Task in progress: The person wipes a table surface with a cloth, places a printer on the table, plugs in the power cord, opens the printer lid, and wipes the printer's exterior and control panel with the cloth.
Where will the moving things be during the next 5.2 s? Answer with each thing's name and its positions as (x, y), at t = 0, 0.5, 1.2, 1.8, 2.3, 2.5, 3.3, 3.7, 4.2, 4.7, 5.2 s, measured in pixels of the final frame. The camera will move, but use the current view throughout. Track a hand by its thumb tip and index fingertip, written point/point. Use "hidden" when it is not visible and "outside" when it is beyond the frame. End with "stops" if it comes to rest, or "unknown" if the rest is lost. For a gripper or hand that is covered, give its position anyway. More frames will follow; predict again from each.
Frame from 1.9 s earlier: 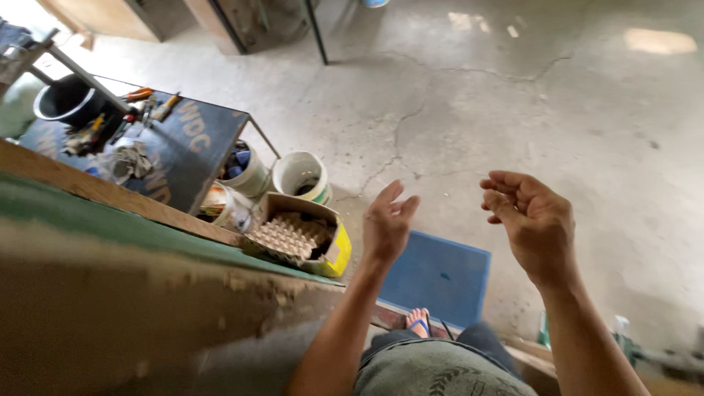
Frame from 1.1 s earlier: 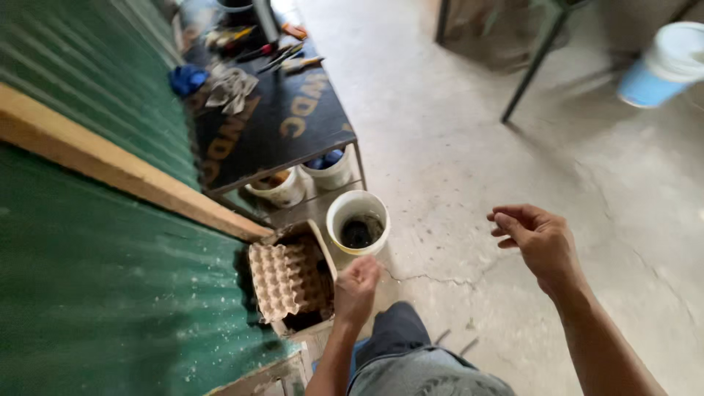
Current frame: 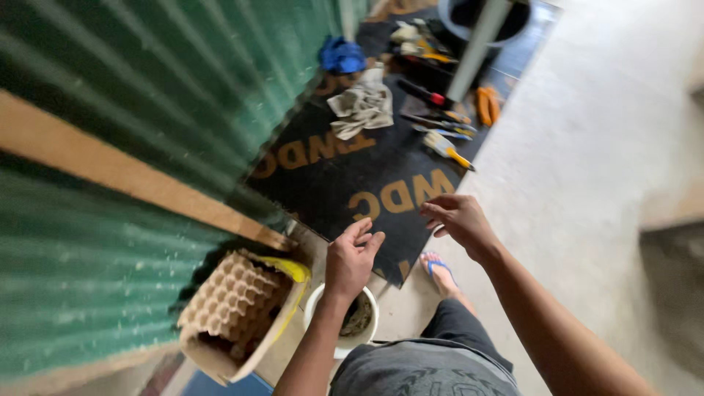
beige cloth rag: (363, 107) (369, 101) (326, 367) outside outside outside outside outside outside outside outside
left hand: (382, 233)/(368, 218) (382, 178)/(367, 185) (365, 270)/(316, 273) outside outside outside outside outside outside outside outside
right hand: (429, 206)/(424, 207) (382, 126)/(385, 126) (348, 272)/(345, 273) outside outside outside outside outside outside outside outside

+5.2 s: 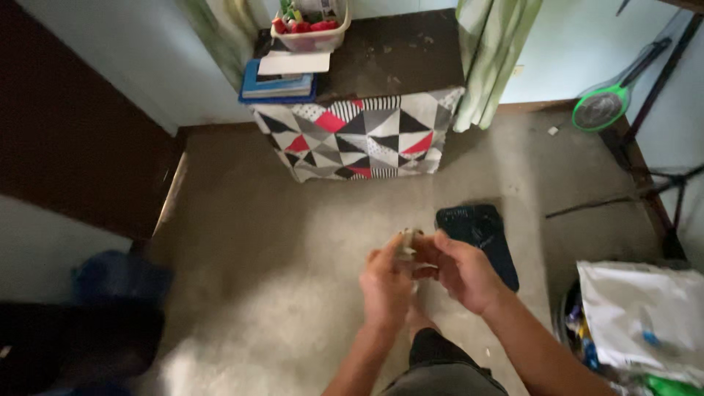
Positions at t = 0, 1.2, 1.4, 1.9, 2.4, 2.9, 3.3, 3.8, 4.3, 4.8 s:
beige cloth rag: (409, 249) (365, 32) (366, 47) (475, 23) (418, 22) (383, 20) (379, 28) (387, 11) (378, 5) outside
left hand: (397, 258)/(399, 232) (336, 70)/(337, 75) (331, 64)/(333, 71) (362, 58)/(362, 67) (369, 40)/(370, 48) (372, 40)/(369, 47) (394, 25)/(378, 26) (406, 12)/(400, 9) (394, 9)/(390, 3) (426, 8)/outside
right hand: (441, 233)/(413, 242) (371, 36)/(369, 30) (355, 56)/(352, 46) (462, 28)/(460, 25) (422, 32)/(419, 31) (380, 31)/(381, 19) (425, 42)/(438, 31) stops

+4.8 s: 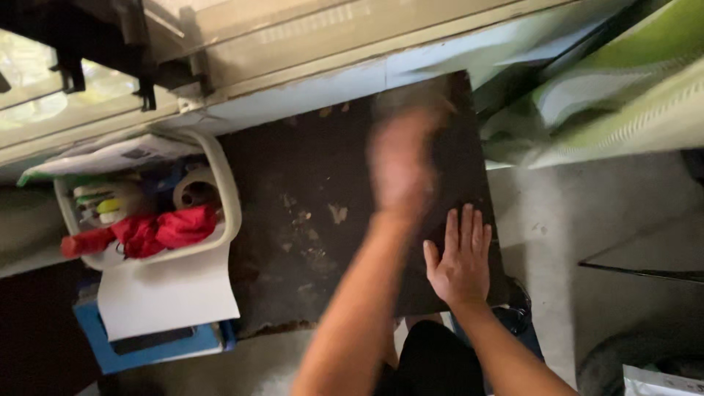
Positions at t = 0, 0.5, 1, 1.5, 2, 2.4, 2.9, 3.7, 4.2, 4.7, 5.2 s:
beige cloth rag: (407, 110) (470, 160) (446, 125) (314, 241) (358, 214) (410, 247) (372, 234) (342, 212) (267, 254) (392, 304) (362, 291)
left hand: (413, 153)/(423, 125) (443, 190)/(462, 155) (440, 162)/(438, 127) (339, 260)/(312, 237) (360, 244)/(350, 213) (418, 294)/(417, 262) (388, 275)/(380, 248) (346, 247)/(349, 226) (299, 263)/(276, 247) (378, 307)/(394, 286) (300, 352)/(309, 346)
right hand: (431, 245)/(458, 211) (422, 244)/(452, 211) (425, 244)/(451, 212) (422, 244)/(449, 213) (418, 245)/(445, 213) (428, 243)/(448, 214) (464, 244)/(456, 222) (452, 276)/(446, 268) (438, 283)/(433, 278) (443, 304)/(439, 285) (366, 328)/(339, 306)

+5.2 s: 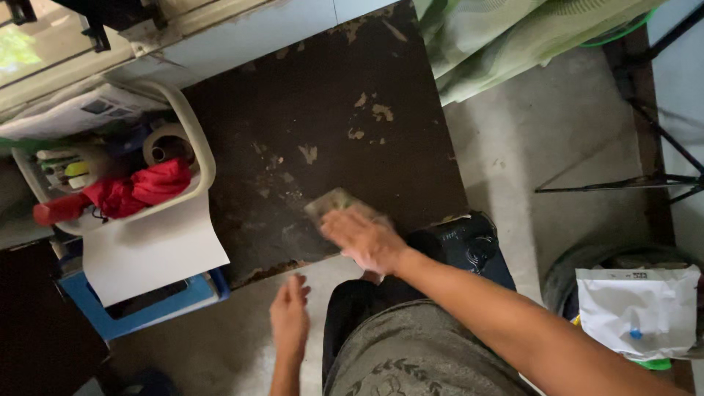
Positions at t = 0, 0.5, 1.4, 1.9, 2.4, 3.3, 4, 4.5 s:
beige cloth rag: (341, 216) (479, 117) (244, 140) (432, 17) (382, 153) (132, 358) (242, 375) (264, 290)
left hand: (293, 278)/(300, 277) (305, 261)/(305, 257) (313, 253)/(306, 248) (297, 277)/(292, 271) (292, 280)/(285, 273) (101, 383)/(119, 369) (214, 366)/(223, 361) (273, 315)/(276, 290)
right hand: (349, 248)/(322, 230) (458, 143)/(450, 126) (262, 171)/(238, 148) (409, 46)/(410, 27) (394, 185)/(379, 171) (219, 377)/(221, 361) (290, 371)/(294, 354) (319, 376)/(325, 359)

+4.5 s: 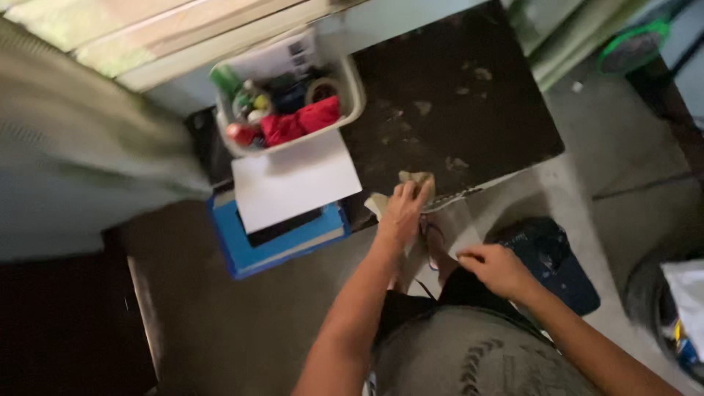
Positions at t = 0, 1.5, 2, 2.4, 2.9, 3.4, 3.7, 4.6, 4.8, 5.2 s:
beige cloth rag: (403, 194) hidden hidden hidden hidden (370, 193) stops
black printer: (550, 266) (550, 266) (563, 271) (558, 271) (575, 293) (636, 307) (666, 277) (524, 137) (512, 126) (499, 113)
black printer cables: (539, 236) (539, 236) (546, 247) (542, 247) (542, 275) (549, 273) (558, 234) (447, 131) (438, 117) (431, 104)
left hand: (414, 212)/(422, 182) (548, 259)/(532, 245) (542, 237)/(521, 222) (538, 239)/(517, 233) (552, 258)/(537, 246) (530, 285)/(506, 269) (551, 256)/(521, 244) (445, 148)/(431, 162) (435, 128)/(425, 144) (426, 113)/(414, 129)
right hand: (464, 262)/(463, 255) (579, 315)/(590, 325) (576, 302)/(574, 305) (571, 302)/(567, 306) (584, 342)/(587, 347) outside outside (592, 93)/(572, 93) (577, 82)/(563, 84) (565, 70)/(555, 80)

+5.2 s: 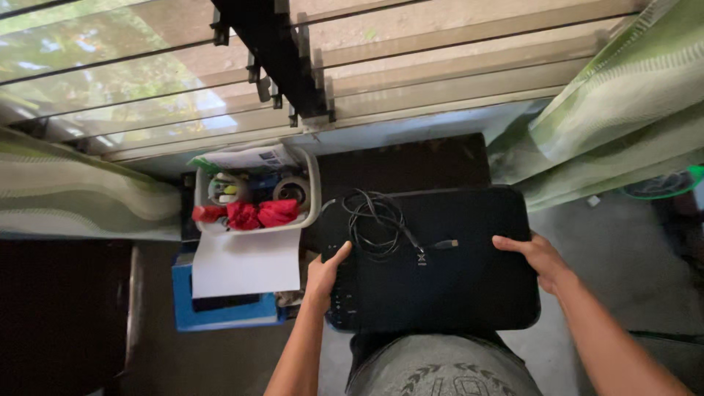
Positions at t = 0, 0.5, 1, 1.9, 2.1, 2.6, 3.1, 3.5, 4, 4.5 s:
black printer: (427, 260) (423, 240) (418, 235) stops
black printer cables: (375, 224) (371, 207) (365, 200) (377, 202) (390, 194) (477, 189) (571, 139) (614, 170) (656, 182) (641, 171)
left hand: (348, 247)/(345, 250) (344, 230)/(341, 234) (337, 227)/(325, 231) (355, 188)/(359, 200) (383, 184)/(392, 192) (542, 198)/(518, 179) (484, 215)/(471, 213) (548, 164)/(557, 162) (564, 166)/(580, 171) (556, 186)/(557, 192)
right hand: (496, 241)/(499, 236) (489, 216)/(493, 212) (486, 201)/(509, 191) (398, 194)/(394, 174) (402, 186)/(399, 164) (476, 199)/(475, 181) (539, 136)/(525, 124) (587, 171)/(592, 162) (641, 202)/(646, 209) (679, 174)/(676, 178)

